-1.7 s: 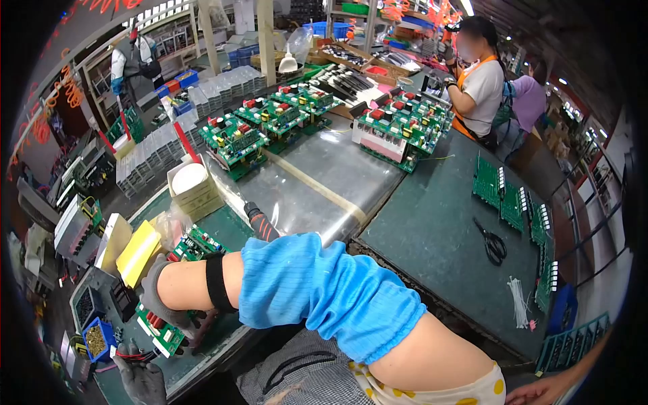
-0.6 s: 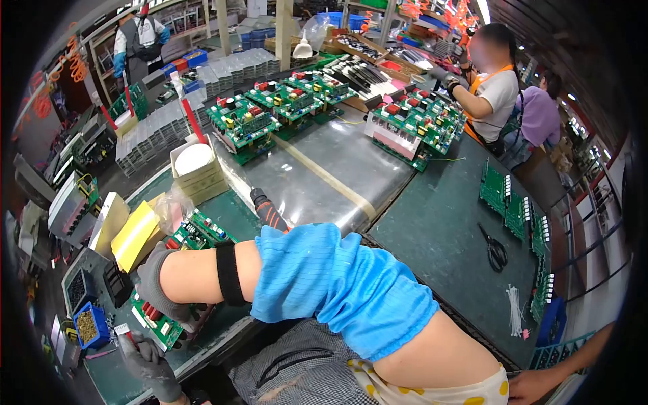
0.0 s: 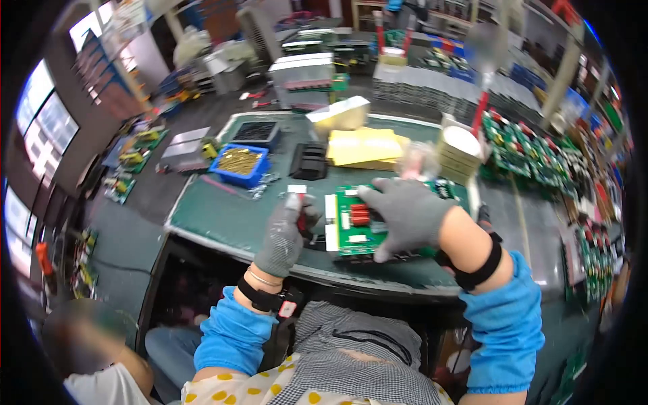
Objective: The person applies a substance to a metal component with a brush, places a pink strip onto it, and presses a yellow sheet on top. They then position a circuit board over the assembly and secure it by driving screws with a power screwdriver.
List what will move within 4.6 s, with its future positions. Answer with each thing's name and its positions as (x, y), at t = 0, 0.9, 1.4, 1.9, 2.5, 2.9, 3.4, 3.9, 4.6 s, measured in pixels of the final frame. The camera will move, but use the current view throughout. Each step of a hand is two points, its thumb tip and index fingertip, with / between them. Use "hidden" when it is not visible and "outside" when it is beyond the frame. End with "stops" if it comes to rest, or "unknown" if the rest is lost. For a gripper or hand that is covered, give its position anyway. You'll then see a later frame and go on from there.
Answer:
green circuit board: (395, 218) (392, 218) (396, 218) (409, 216) (387, 208) (390, 210) stops
red and black cable with white connector: (302, 215) (337, 218) hidden hidden hidden hidden hidden hidden hidden
left hand: (293, 195)/(309, 202) (341, 222)/(333, 225) (349, 214)/(339, 216) (355, 218)/(353, 203) (352, 227)/(350, 208) (348, 224)/(347, 208) stops
right hand: (383, 259)/(366, 191) (383, 260)/(368, 191) (384, 255)/(370, 199) (391, 256)/(385, 220) (371, 222)/(367, 208) (373, 222)/(370, 214) (365, 237)/(367, 216) (371, 242)/(370, 217) (373, 253)/(359, 204)

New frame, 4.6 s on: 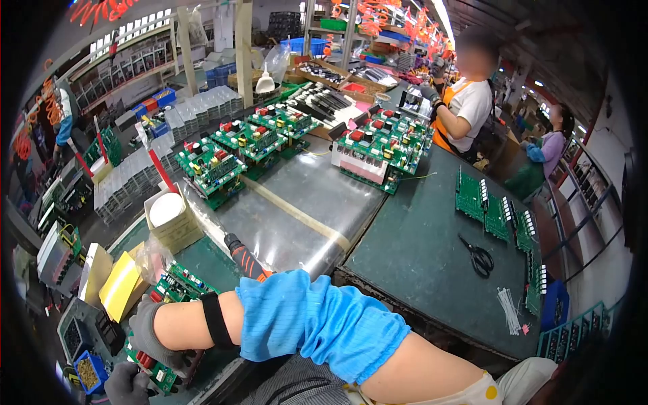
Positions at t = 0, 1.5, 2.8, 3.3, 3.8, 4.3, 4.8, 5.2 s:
green circuit board: (167, 324) (162, 356) (160, 359) (159, 359) (159, 337) (167, 325) stops
right hand: (185, 367)/(148, 341) (194, 367)/(132, 339) (182, 364)/(128, 343) (182, 364)/(129, 343) (185, 371)/(131, 342) (192, 372)/(142, 342) stops

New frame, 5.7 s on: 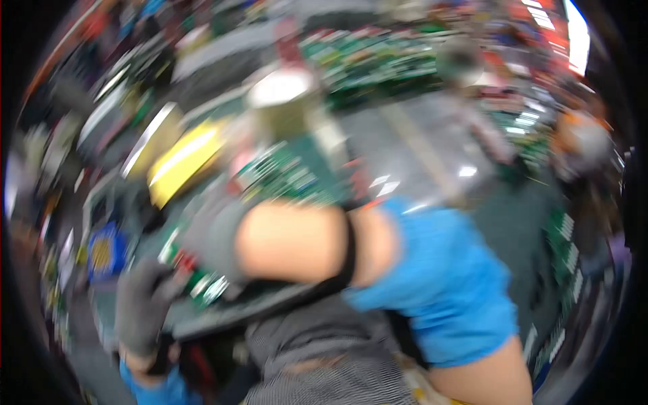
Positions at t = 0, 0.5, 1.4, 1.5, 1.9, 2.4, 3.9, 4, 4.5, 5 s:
green circuit board: (248, 218) (230, 240) (223, 238) (221, 242) (220, 238) (222, 236) (231, 237) (224, 234) stops
red and black cable with white connector: hidden (173, 275) (165, 292) (161, 295) (182, 275) (181, 278) (173, 287) stops
orange and black power screwdriver: (357, 182) (357, 182) (357, 182) (357, 182) (357, 182) (357, 182) (357, 182) (357, 182) (357, 182) (350, 222)
left hand: (183, 277)/(172, 275) (180, 286)/(172, 275) (171, 312)/(162, 287) (167, 308)/(157, 284) (181, 297)/(178, 290) (185, 301)/(173, 280) (95, 249)/(96, 251) (92, 247)/(91, 244) (83, 273)/(85, 261) (82, 251)/(84, 250)
right hand: (239, 281)/(219, 244) (238, 287)/(187, 238) (239, 299)/(174, 241) (240, 304)/(177, 239) (246, 302)/(176, 241) (231, 300)/(175, 243) (240, 299)/(179, 237) (232, 296)/(171, 229) (377, 175)/(342, 170) (358, 203)/(332, 194)

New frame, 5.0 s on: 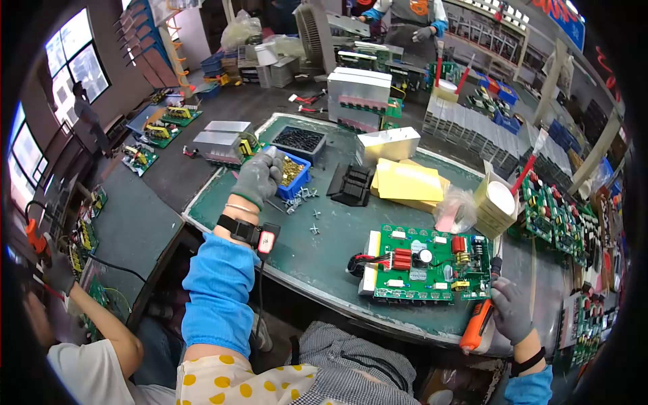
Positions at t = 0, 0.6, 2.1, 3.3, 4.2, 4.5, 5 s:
orange and black power screwdriver: (480, 314) (496, 308) (489, 322) (498, 303) stops
left hand: (273, 148)/(275, 149) (305, 190)/(316, 187) (399, 218)/(406, 222) (399, 289)/(388, 235) (392, 290)/(393, 225) (399, 292)/(397, 223) (308, 209)/(317, 194)
right hand: (496, 306)/(494, 290) (500, 294)/(505, 277) (502, 316)/(498, 301) (412, 298)/(428, 230) (430, 295)/(435, 231) (425, 304)/(437, 236) (519, 299)/(517, 274)

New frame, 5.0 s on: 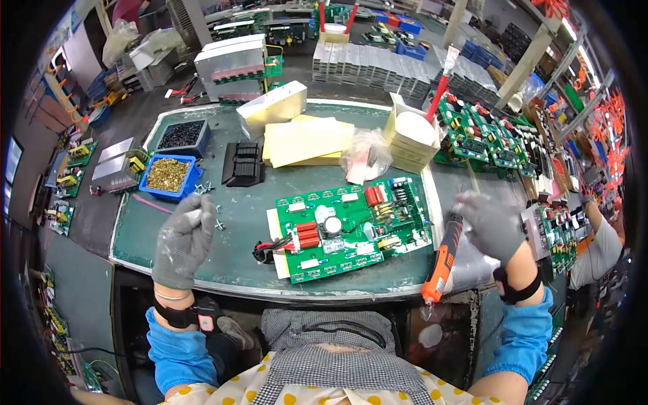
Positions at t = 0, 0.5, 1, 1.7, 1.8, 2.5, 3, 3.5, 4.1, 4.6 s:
orange and black power screwdriver: (443, 259) (497, 255) (464, 337) (389, 324) (376, 344) (400, 213) (471, 246) (446, 264) (405, 236) (371, 167)
small brass screw: hidden hidden (253, 254) (254, 249) (251, 246) (228, 229) (265, 227) (270, 250) (259, 242) (249, 235)
flat black plastic strip: hidden hidden hidden hidden hidden hidden hidden (234, 249) (263, 241) (262, 240)
left hand: (196, 213)/(202, 192) (201, 222)/(211, 218) (225, 242)/(252, 249) (234, 235)/(260, 249) (233, 233)/(256, 248) (175, 191)/(199, 190) (230, 165)/(223, 158) (228, 252)/(233, 262) (258, 236)/(267, 237) (259, 236)/(266, 234)
right hand: (468, 232)/(457, 207) (480, 242)/(485, 226) (560, 343)/(534, 123) (464, 346)/(459, 133) (432, 367)/(452, 139) (467, 186)/(425, 122) (519, 245)/(495, 147) (524, 266)/(495, 129) (425, 228)/(434, 102) (330, 167)/(369, 97)

